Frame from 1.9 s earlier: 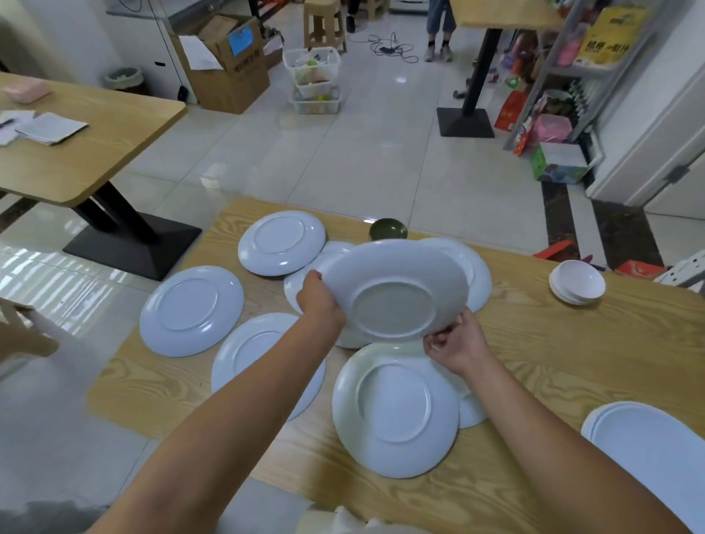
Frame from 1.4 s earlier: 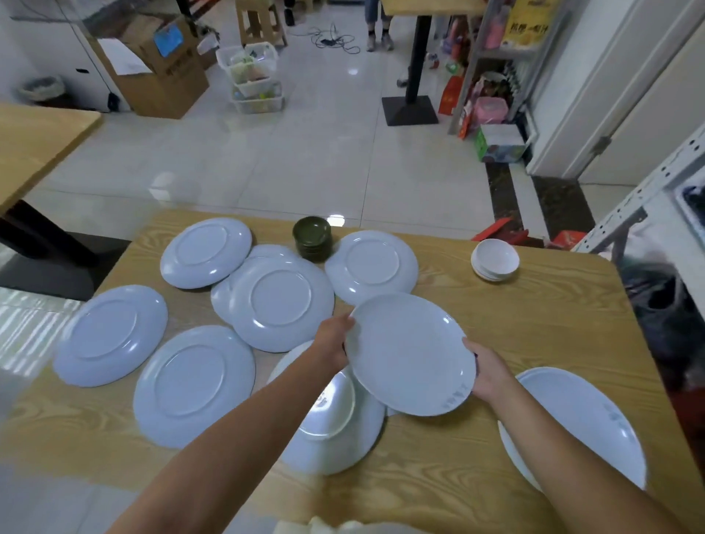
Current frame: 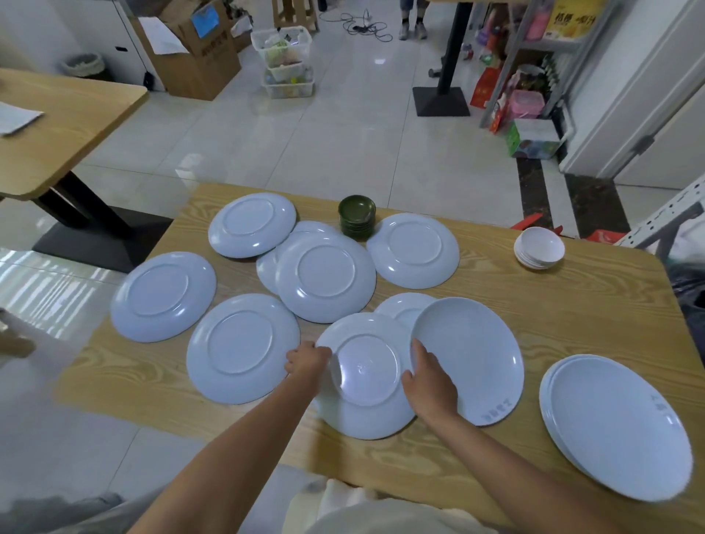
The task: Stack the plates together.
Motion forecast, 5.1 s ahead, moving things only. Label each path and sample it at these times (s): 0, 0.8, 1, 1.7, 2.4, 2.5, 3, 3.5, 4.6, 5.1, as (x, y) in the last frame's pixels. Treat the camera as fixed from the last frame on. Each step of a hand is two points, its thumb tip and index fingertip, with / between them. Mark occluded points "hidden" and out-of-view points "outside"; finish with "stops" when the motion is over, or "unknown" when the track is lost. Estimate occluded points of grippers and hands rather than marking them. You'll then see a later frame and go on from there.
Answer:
large white plate: (366, 374) (348, 355) (346, 328) (463, 359) (474, 357) (474, 357) (474, 357) (475, 358) (485, 378) (485, 378)
white plate: (407, 314) (407, 314) (407, 314) (407, 314) (407, 314) (407, 314) (420, 307) (404, 299) (384, 298) (405, 317)
left hand: (324, 353)/(315, 348) (307, 327)/(313, 320) (298, 313)/(303, 322) (414, 327)/(415, 336) (412, 312)/(419, 328) (400, 314)/(393, 312) (391, 340)/(350, 329) (401, 346)/(370, 348) (344, 295)/(346, 308) (348, 340)/(349, 327)
right hand: (409, 367)/(416, 337) (405, 402)/(378, 355) (404, 346)/(390, 325) (504, 395)/(506, 399) (527, 384)/(522, 386) (523, 368)/(517, 373) (423, 302)/(435, 290) (428, 304)/(433, 295) (405, 276)/(407, 283) (440, 282)/(452, 300)

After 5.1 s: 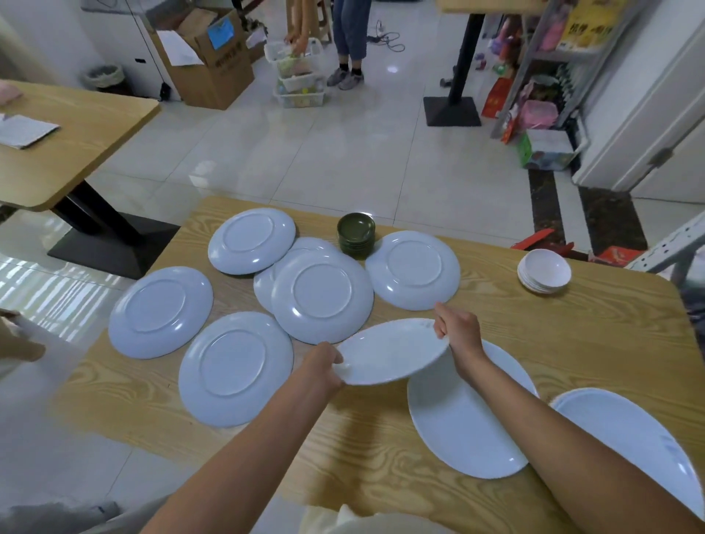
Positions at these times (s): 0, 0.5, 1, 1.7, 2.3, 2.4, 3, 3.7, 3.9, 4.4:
white plate: (391, 351) (450, 383) (557, 434) (603, 458) (604, 447) stops
large white plate: (235, 368) (235, 368) (235, 368) (235, 368) (235, 368) (235, 368) (235, 368) (234, 365) (236, 368) (250, 387)
left hand: (338, 367)/(340, 353) (405, 377)/(403, 370) (509, 404)/(512, 403) (565, 433)/(555, 424) (526, 390)/(506, 354) (480, 368)/(464, 333) (233, 366)/(209, 337) (199, 352)/(187, 356) (192, 364)/(186, 355) (198, 383)/(191, 382)
right hand: (434, 308)/(445, 329) (503, 389)/(508, 404) (632, 448)/(643, 476) (686, 476)/outside (657, 443)/(683, 444) (618, 403)/(641, 399) (325, 381)/(321, 329) (262, 356)/(277, 337) (279, 358)/(277, 340) (276, 366)/(283, 360)

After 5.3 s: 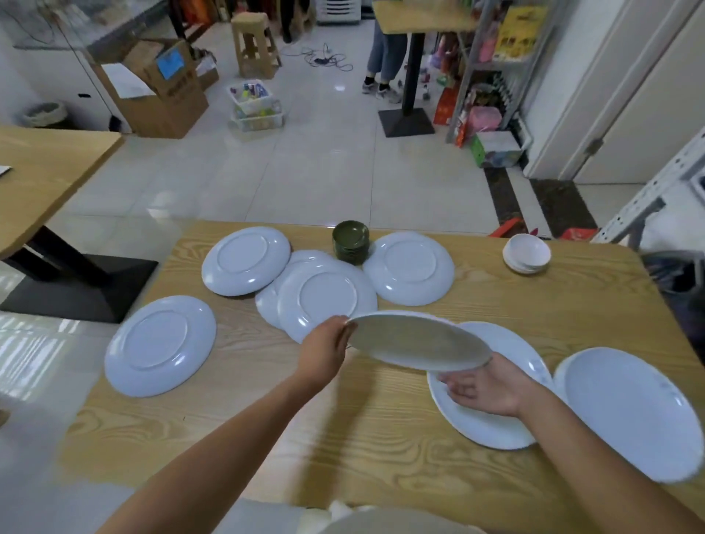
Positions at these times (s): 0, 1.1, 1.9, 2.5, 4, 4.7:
large white plate: (418, 340) (489, 385) (492, 392) stops
large white plate: (327, 299) (327, 299) (327, 299) (329, 306) (458, 347) (468, 393)
left hand: (348, 325)/(349, 337) (436, 381)/(428, 402) (295, 328)/(278, 342) (293, 322)/(300, 340) (400, 341)/(409, 341) (421, 392)/(430, 399)
right hand: (458, 350)/(444, 363) (553, 391)/(549, 397) (374, 318)/(383, 310) (350, 350)/(351, 301) (504, 368)/(504, 359) (535, 411)/(559, 428)

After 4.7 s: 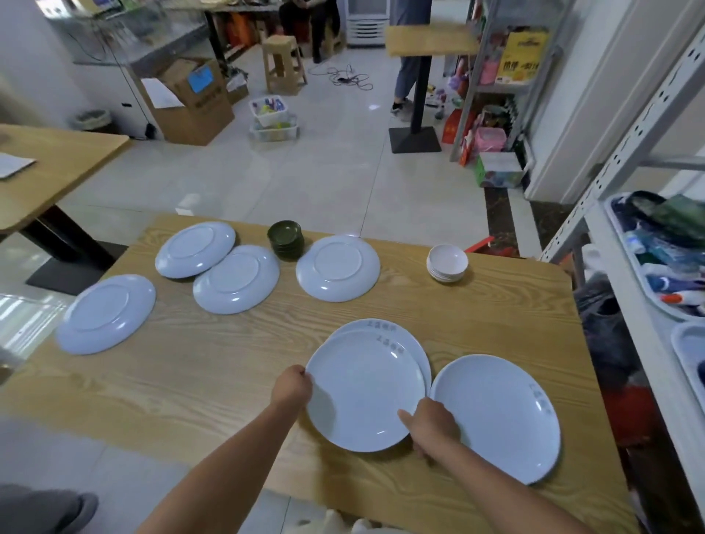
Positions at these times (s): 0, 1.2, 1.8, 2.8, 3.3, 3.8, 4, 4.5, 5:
large white plate: (365, 389) (373, 361) stops
large white plate: (105, 313) (105, 313) (111, 312) (105, 303) (128, 308) (220, 351) (277, 337) (376, 386) (371, 370)
left hand: (303, 376)/(311, 384) (45, 359)/(29, 331) (56, 326)/(41, 305) (13, 293)/(33, 298) (30, 317)/(23, 314) (129, 326)/(149, 331) (197, 342)/(211, 336) (305, 383)/(316, 383) (314, 377)/(316, 376)
right hand: (400, 406)/(413, 422) (170, 327)/(183, 320) (130, 301)/(134, 307) (118, 290)/(111, 291) (135, 314)/(145, 303) (220, 344)/(235, 340) (247, 372)/(270, 356) (393, 420)/(407, 411) (401, 401)/(408, 394)

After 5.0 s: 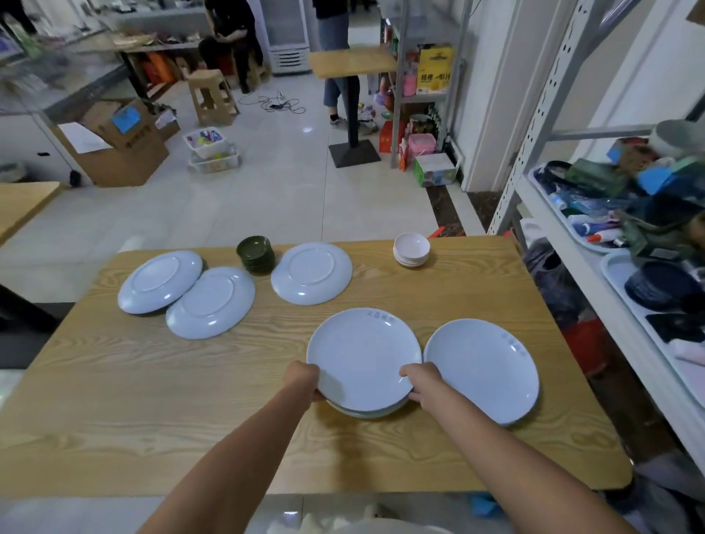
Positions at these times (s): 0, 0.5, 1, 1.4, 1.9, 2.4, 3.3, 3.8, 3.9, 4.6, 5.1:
large white plate: (363, 359) (383, 344) stops
large white plate: (160, 281) (160, 281) (160, 281) (160, 281) (160, 281) (162, 277) (149, 258) (159, 329) (174, 330) (310, 357) (355, 355)
left hand: (314, 372)/(315, 372) (292, 354)/(282, 359) (165, 348)/(137, 317) (106, 341)/(91, 311) (118, 321)/(100, 288) (135, 310)/(125, 278) (111, 283)/(128, 287) (108, 283)/(127, 301) (129, 299)/(134, 308) (249, 341)/(258, 344) (303, 334)/(305, 342)
right hand: (399, 374)/(404, 368) (393, 347)/(399, 340) (264, 314)/(271, 284) (160, 320)/(167, 292) (158, 307)/(158, 276) (182, 314)/(174, 291) (149, 276)/(158, 263) (185, 323)/(182, 315) (202, 321)/(202, 316) (354, 349)/(360, 353) (403, 343)/(408, 344)

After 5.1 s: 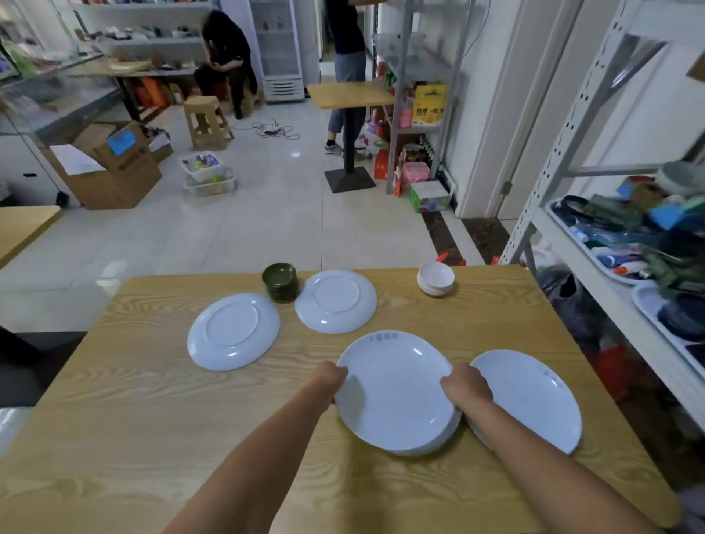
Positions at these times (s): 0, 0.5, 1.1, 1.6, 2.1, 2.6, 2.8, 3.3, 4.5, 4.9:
large white plate: (394, 390) (404, 394) (410, 379) (410, 379) (410, 379) (410, 379) (410, 379) (410, 379) hidden hidden
large white plate: (233, 330) (233, 330) (233, 330) (232, 329) (228, 336) (227, 355) (234, 350) (296, 360) (405, 393) (405, 396)
left hand: (344, 370)/(343, 377) (348, 362)/(333, 365) (232, 366)/(199, 352) (196, 337)/(181, 342) (188, 347)/(194, 343) (179, 365)/(180, 362) (183, 360)/(180, 362) (242, 373)/(254, 367) (334, 364)/(331, 361) (300, 336)/(297, 335)
right hand: (448, 377)/(449, 378) (450, 364)/(447, 367) (331, 339)/(332, 329) (263, 329)/(266, 320) (264, 334)/(268, 328) (267, 317)/(262, 337) (275, 322)/(277, 335) (335, 333)/(346, 313) (440, 357)/(446, 359) (389, 316)/(381, 303)

